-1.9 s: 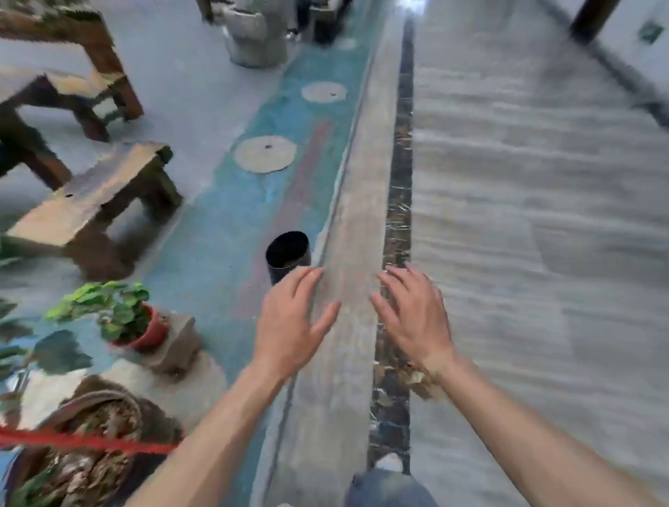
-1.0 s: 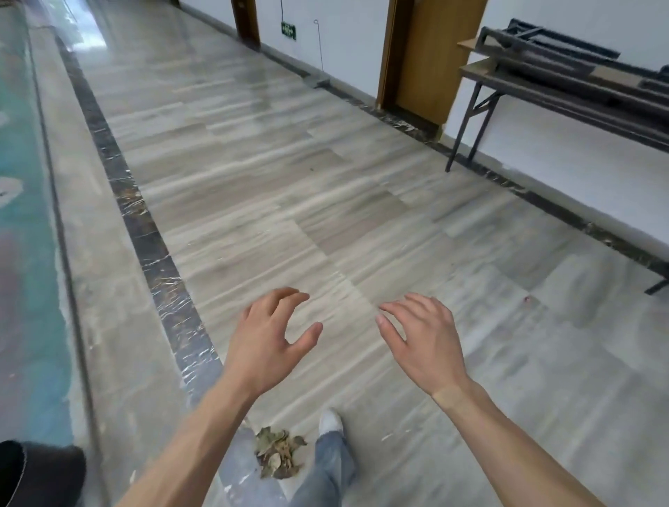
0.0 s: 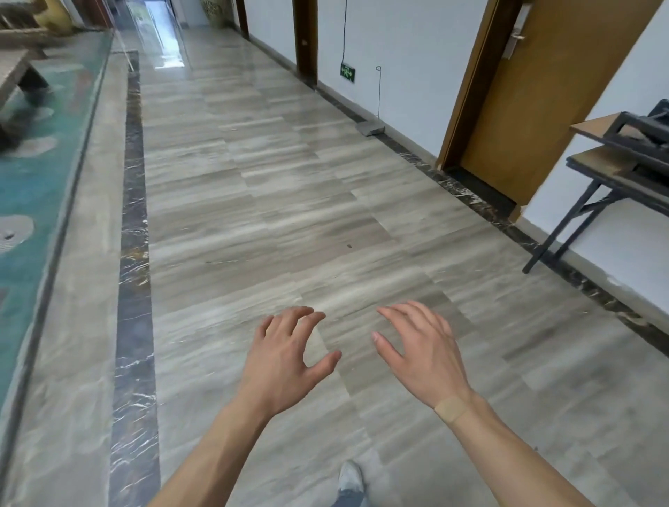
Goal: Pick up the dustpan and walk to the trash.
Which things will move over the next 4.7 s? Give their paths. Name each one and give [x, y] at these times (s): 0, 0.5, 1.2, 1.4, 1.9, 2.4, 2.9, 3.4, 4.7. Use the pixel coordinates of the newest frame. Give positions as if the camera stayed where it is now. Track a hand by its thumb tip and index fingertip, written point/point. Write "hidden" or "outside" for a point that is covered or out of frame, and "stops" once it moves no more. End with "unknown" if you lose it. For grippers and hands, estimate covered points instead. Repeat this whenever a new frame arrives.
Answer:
left hand: [337, 342]/[322, 309] [326, 182]/[316, 171] [335, 99]/[331, 97] [344, 82]/[340, 82] [348, 63]/[344, 65] [353, 47]/[351, 50] [362, 33]/[359, 34] [364, 30]/[362, 32] [380, 41]/[384, 44]
right hand: [377, 326]/[380, 303] [345, 184]/[351, 174] [347, 101]/[352, 99] [355, 86]/[359, 84] [357, 65]/[360, 64] [364, 50]/[367, 50] [370, 36]/[373, 36] [372, 31]/[375, 31] [382, 41]/[387, 44]

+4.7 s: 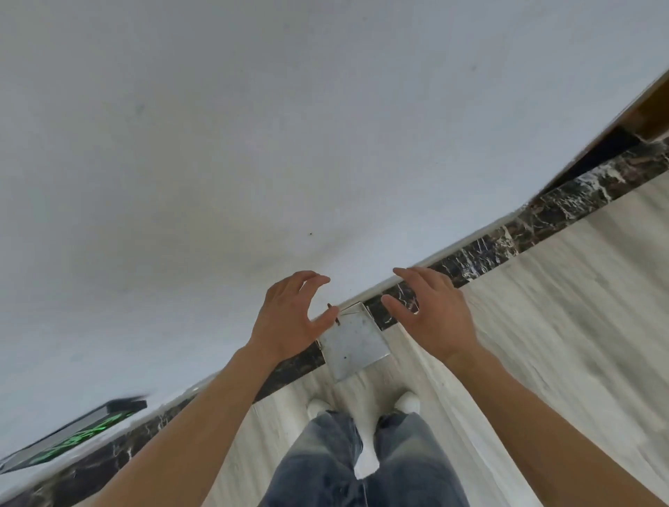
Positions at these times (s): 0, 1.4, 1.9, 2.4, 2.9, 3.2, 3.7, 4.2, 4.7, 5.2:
long-handled metal dustpan: [353, 343] [360, 349] [450, 371] [643, 455] outside outside outside outside outside outside
left hand: [334, 307]/[326, 281] [371, 310]/[368, 307] outside unknown
right hand: [388, 297]/[397, 270] [383, 317]/[381, 319] outside/[665, 364] outside outside outside outside outside outside outside

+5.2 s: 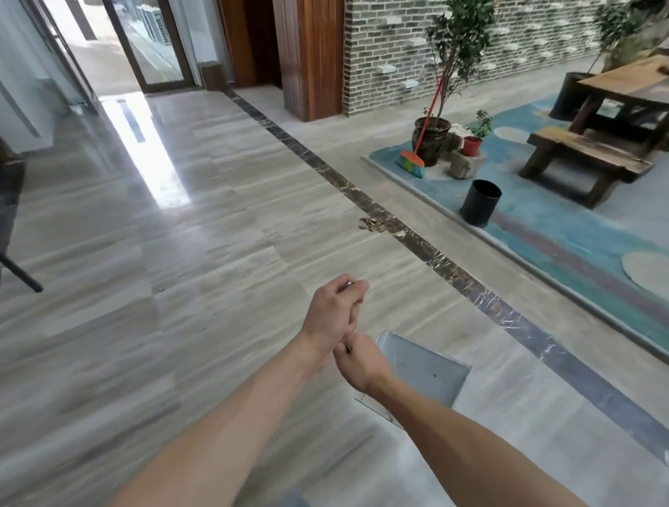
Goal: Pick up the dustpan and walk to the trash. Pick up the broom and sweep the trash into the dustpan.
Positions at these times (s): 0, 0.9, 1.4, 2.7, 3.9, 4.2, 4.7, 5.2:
long-handled metal dustpan: [418, 376] [383, 180] [374, 160] [382, 181] hidden hidden hidden hidden
red broom with green bristles: [430, 113] [430, 113] [430, 113] [430, 113] [430, 113] [430, 113] [430, 113] [424, 100]
left hand: [365, 285]/[353, 301] [374, 138]/[369, 144] [380, 141]/[377, 142] [372, 171]/[371, 171] [432, 92]/[428, 94] [433, 94]/[430, 95] [439, 102]/[434, 98] [435, 90]/[434, 91]
right hand: [341, 346]/[351, 361] [359, 179]/[359, 191] [371, 165]/[370, 170] [406, 163]/[406, 171] [446, 86]/[447, 91] [447, 86]/[449, 90] [456, 101]/[457, 103] [454, 104]/[456, 107]

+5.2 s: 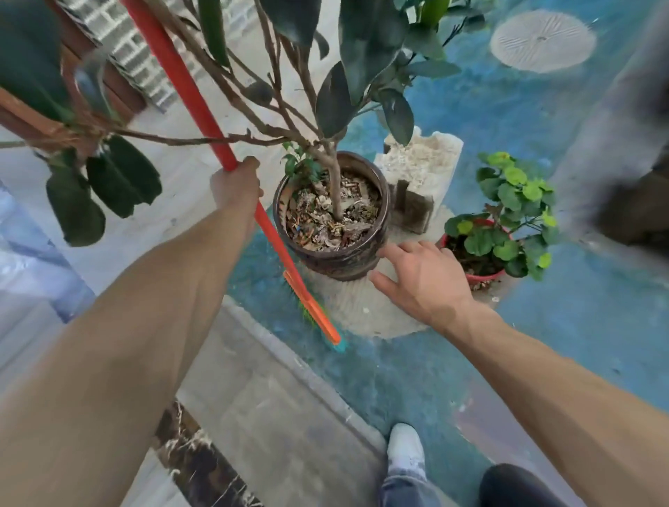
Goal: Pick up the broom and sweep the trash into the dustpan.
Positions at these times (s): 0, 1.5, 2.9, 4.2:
red broom with green bristles: [243, 188] outside outside outside
left hand: [256, 167]/[256, 171] outside outside outside
right hand: [372, 270]/[384, 253] outside outside outside

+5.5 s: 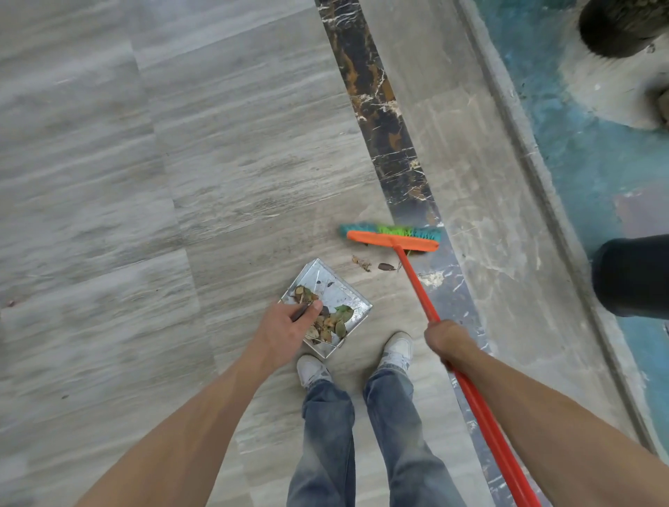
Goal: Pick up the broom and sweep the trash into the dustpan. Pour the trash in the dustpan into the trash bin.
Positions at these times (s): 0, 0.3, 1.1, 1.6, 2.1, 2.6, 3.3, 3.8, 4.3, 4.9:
long-handled metal dustpan: [327, 307] [318, 318] [284, 323] [278, 335] [263, 326] [259, 339] [241, 352] [213, 381] [313, 463] hidden
red broom with green bristles: [441, 332] [377, 384] [415, 343] [366, 405] [390, 347] [377, 390] [348, 406] [394, 409] [592, 489] outside
pile of dry leaves: [325, 319] [321, 319] [312, 320] [307, 324] [293, 319] [289, 325] [274, 332] [268, 339] [324, 300] [605, 286]
left hand: [319, 302]/[293, 328] [307, 316]/[281, 340] [287, 317]/[261, 346] [279, 320]/[251, 346] [263, 310]/[253, 342] [248, 321]/[222, 352] [221, 350]/[196, 370] [201, 378]/[188, 394] [322, 335]/[287, 363] unknown
right hand: [435, 330]/[435, 344] [376, 388]/[370, 407] [408, 336]/[404, 349] [368, 395]/[374, 426] [383, 335]/[383, 356] [382, 391]/[384, 410] [343, 404]/[341, 427] [399, 406]/[410, 441] [584, 470]/outside outside

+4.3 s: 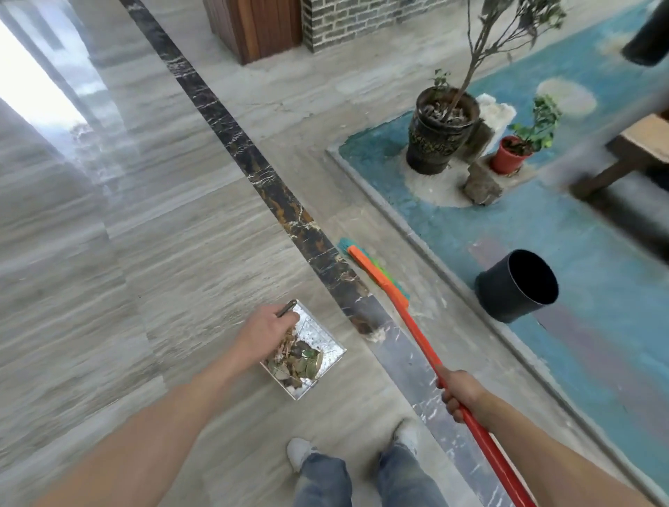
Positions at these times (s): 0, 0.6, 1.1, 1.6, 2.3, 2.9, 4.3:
long-handled metal dustpan: [303, 352] [574, 291] outside outside outside outside outside
red broom with green bristles: [441, 371] [668, 344] outside outside outside outside outside
pile of dry leaves: [297, 360] [568, 299] [664, 280] outside outside outside outside
left hand: [296, 316]/[285, 332] [607, 138]/[591, 174] outside outside outside outside outside
right hand: [436, 364]/[440, 386] [663, 337]/[661, 361] outside outside outside outside outside

